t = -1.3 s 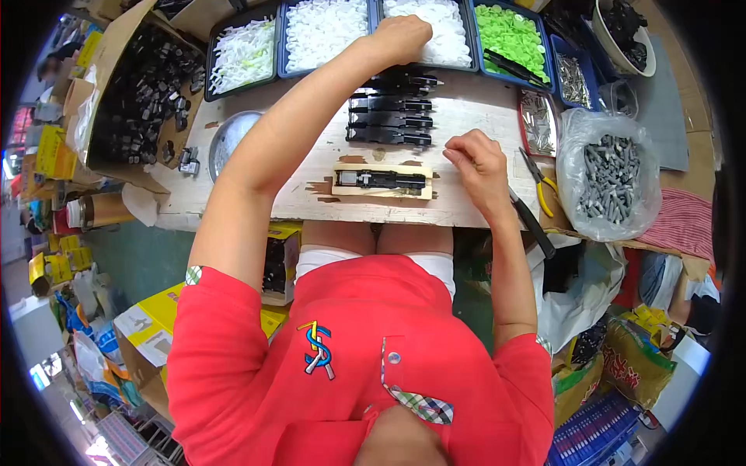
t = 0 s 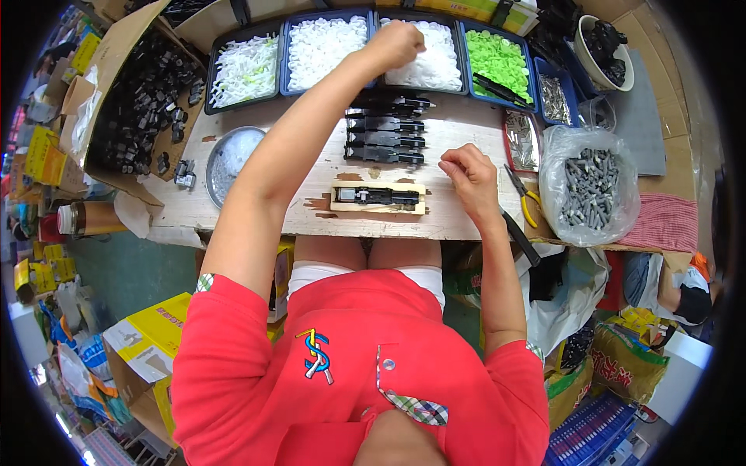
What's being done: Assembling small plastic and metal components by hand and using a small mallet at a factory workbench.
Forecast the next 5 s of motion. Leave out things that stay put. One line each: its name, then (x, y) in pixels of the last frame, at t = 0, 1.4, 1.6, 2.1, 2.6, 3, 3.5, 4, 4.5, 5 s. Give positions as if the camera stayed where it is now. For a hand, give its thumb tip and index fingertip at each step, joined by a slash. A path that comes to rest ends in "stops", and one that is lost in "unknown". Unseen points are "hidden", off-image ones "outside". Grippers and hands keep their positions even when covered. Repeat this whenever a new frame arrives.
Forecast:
small white plastic gear: (420, 48) (383, 178) (383, 178) (374, 180) hidden hidden hidden hidden hidden hidden
small green plastic gear: hidden hidden hidden hidden hidden hidden hidden hidden (446, 117) (387, 176)
thin metal axle pin: hidden hidden hidden hidden hidden hidden hidden hidden (497, 140) (396, 168)
left hand: (422, 50)/(418, 47) (381, 198)/(380, 188) (380, 199)/(379, 189) (368, 193)/(371, 190) (360, 199)/(360, 182) (371, 202)/(370, 186) (452, 125)/(448, 119) (479, 67)/(480, 69) (444, 109)/(452, 111) (379, 180)/(382, 168)
right hand: (444, 165)/(446, 163) (388, 161)/(390, 161) (387, 162)/(389, 161) (378, 181)/(378, 174) (387, 199)/(384, 197) (390, 202)/(381, 194) (488, 150)/(487, 146) (521, 144)/(518, 140) (504, 140)/(499, 137) (404, 162)/(399, 159)

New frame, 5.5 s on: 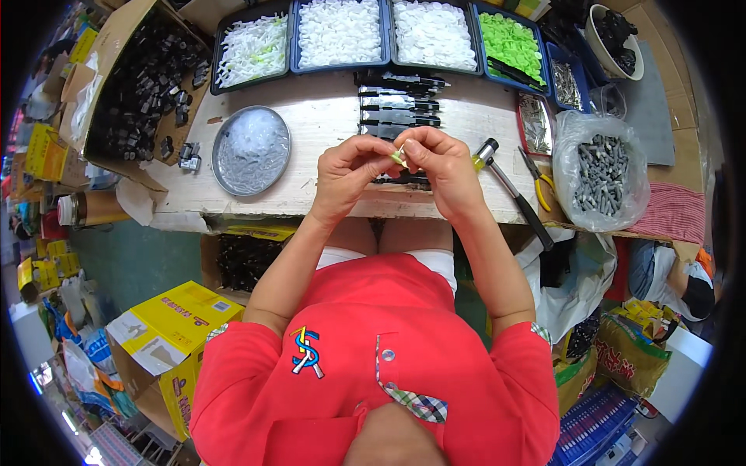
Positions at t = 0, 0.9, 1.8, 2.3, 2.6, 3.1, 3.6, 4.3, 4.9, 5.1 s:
small green plastic gear: (397, 157) (395, 169) (388, 173) stops
small gray tube: hidden hidden hidden hidden hidden hidden hidden (577, 152) (378, 167) (355, 158)
thin white plastic rod: hidden hidden hidden hidden hidden (235, 37) (232, 146) (255, 151) (276, 156) (300, 158)
small silver spring: hidden hidden hidden hidden hidden hidden hidden hidden (290, 152) (318, 155)
left hand: (389, 162)/(389, 152) (379, 174)/(376, 169) (389, 179)/(389, 170) (363, 136)/(358, 133) (258, 42)/(248, 41) (238, 35)/(237, 27) (235, 148)/(232, 142) (249, 160)/(250, 159) (277, 161)/(275, 150) (304, 165)/(301, 152)
right hand: (406, 143)/(400, 145) (405, 174)/(407, 173) (524, 138)/(525, 132) (586, 186)/(593, 175) (585, 175)/(589, 174) (585, 172)/(588, 170) (595, 171)/(600, 166) (572, 146)/(575, 129) (387, 174)/(386, 160) (368, 168)/(366, 154)

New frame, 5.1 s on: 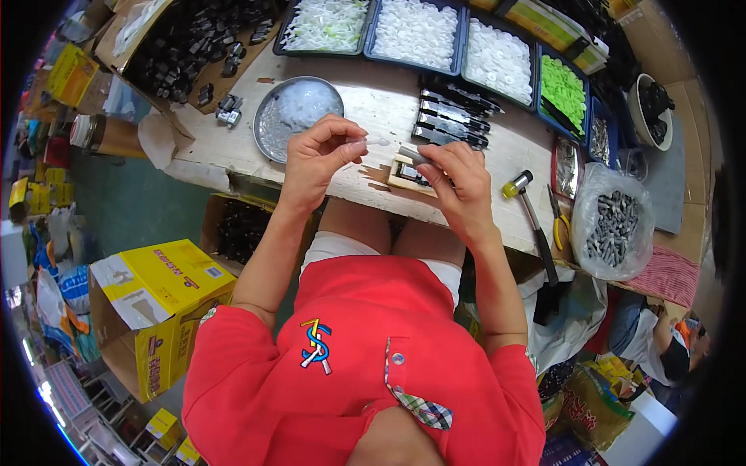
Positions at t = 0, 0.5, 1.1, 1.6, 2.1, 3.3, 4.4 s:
long black plastic cover: (561, 118) (561, 118) (561, 118) (561, 118) (561, 118) (561, 118) (444, 173)
small gray tube: (414, 155) (416, 157) (433, 168) (433, 179) (471, 188) (458, 188) hidden
thin white plastic rod: (360, 140) (381, 152) (410, 157) (415, 173) (455, 181) (442, 182) hidden
small silver spring: (379, 142) (395, 151) (419, 158) hidden hidden hidden hidden
left hand: (362, 147)/(363, 134) (383, 156)/(384, 145) (396, 165)/(400, 158) (405, 176)/(411, 169) (423, 183)/(429, 161) (430, 187)/(429, 183) (400, 184)/(406, 153)
right hand: (423, 168)/(426, 154) (428, 172)/(428, 158) (442, 182)/(445, 168) (445, 188)/(441, 176) (482, 192)/(481, 191) (467, 193)/(475, 192) (436, 187)/(441, 164)

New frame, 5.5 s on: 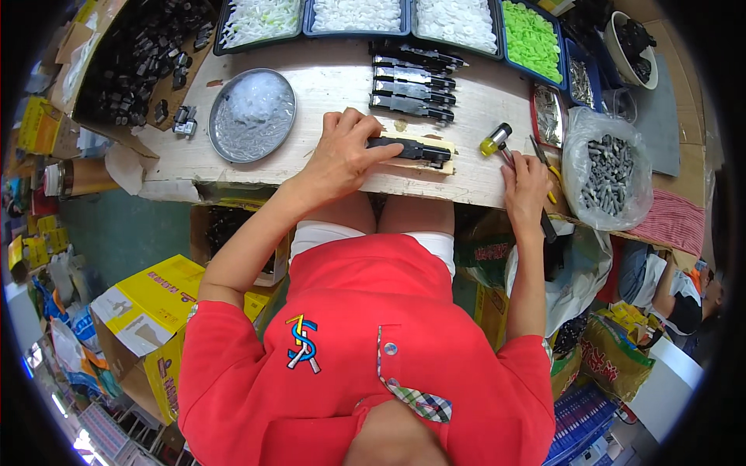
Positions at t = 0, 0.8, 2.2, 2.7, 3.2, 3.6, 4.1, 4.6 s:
small mallet with yellow tip and black grip: (521, 179) (491, 201) (438, 151) (518, 186) stops
long black plastic housing: (408, 151) (408, 151) (408, 151) (408, 153) (406, 124) stops
long black plastic cover: (409, 148) (410, 151) (394, 147) (408, 150) (407, 121) stops
left hand: (368, 157)/(401, 147) (366, 156)/(406, 145) (402, 198)/(410, 183) (382, 153)/(403, 141) (389, 129)/(402, 121) (349, 45)/(357, 16) (342, 41)/(356, 18) (331, 41)/(331, 4)
right hand: (507, 169)/(515, 154) (464, 175)/(466, 155) (403, 129)/(409, 126) (500, 159)/(503, 151) (501, 140)/(505, 132) (484, 71)/(500, 46) (471, 59)/(485, 33) (470, 48)/(485, 23)

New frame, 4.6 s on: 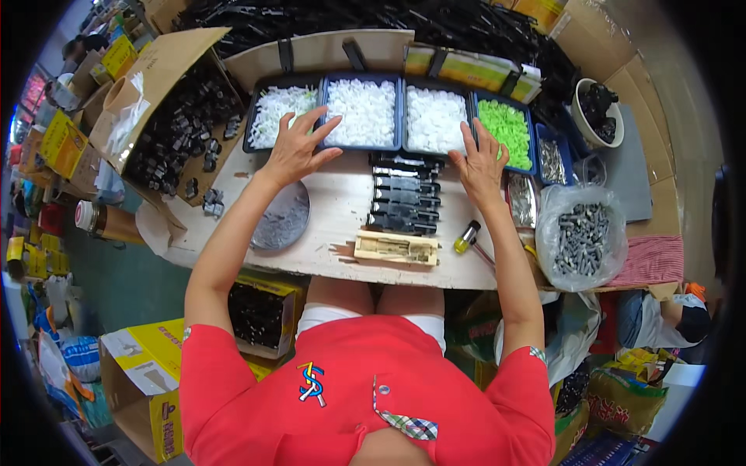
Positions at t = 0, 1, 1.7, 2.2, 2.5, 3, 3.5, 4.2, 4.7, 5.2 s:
long black plastic housing: hidden outside (400, 243) (398, 244) (390, 245) (392, 244) (392, 247) (390, 246) (389, 246) (395, 248)
small black and silver head piece: hidden (211, 201) (221, 220) (221, 234) (207, 234) (371, 244) (373, 246) (376, 244) (371, 244) (369, 244)
left hand: (338, 152)/(338, 119) (225, 204)/(216, 192) (226, 227)/(221, 222) (229, 234)/(222, 228) (213, 233)/(205, 224) (368, 246)/(375, 235) (363, 246)/(360, 241) (366, 243)/(367, 236) (364, 239)/(368, 235) (350, 169)/(348, 164)
right hand: (451, 152)/(462, 126) outside (408, 257)/(399, 233) (378, 262)/(368, 236) (391, 247)/(385, 234) (398, 240)/(394, 234) (394, 244)/(392, 239) (392, 242)/(389, 240) (392, 242)/(389, 240) (511, 202)/(510, 192)

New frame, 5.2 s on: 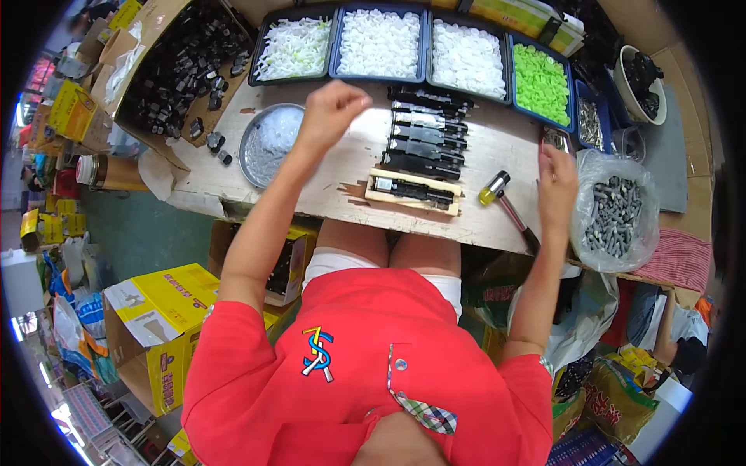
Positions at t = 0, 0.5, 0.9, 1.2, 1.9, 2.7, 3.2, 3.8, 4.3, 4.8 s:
small white plastic gear: hidden hidden (379, 38) (409, 134) (404, 170) (397, 187) stops
thin metal axle pin: hidden hidden hidden (475, 156) (409, 166) hidden hidden hidden hidden hidden
small white plastic gear: hidden hidden hidden hidden hidden hidden hidden hidden (461, 54) (453, 96)
left hand: (367, 102)/(365, 97) (397, 56)/(392, 46) (383, 42)/(388, 35) (408, 140)/(419, 131) (406, 180)/(411, 154) (391, 179)/(395, 167) (391, 185)/(395, 171) (456, 69)/(455, 61) (461, 55)/(460, 52) (445, 91)/(450, 90)
right hand: (546, 158)/(546, 148) (561, 162)/(559, 158) (567, 156)/(567, 150) (479, 153)/(475, 151) (417, 169)/(417, 164) (411, 186)/(407, 182) (412, 188)/(403, 178) (568, 156)/(568, 152) (559, 152)/(557, 147) (547, 153)/(549, 148)

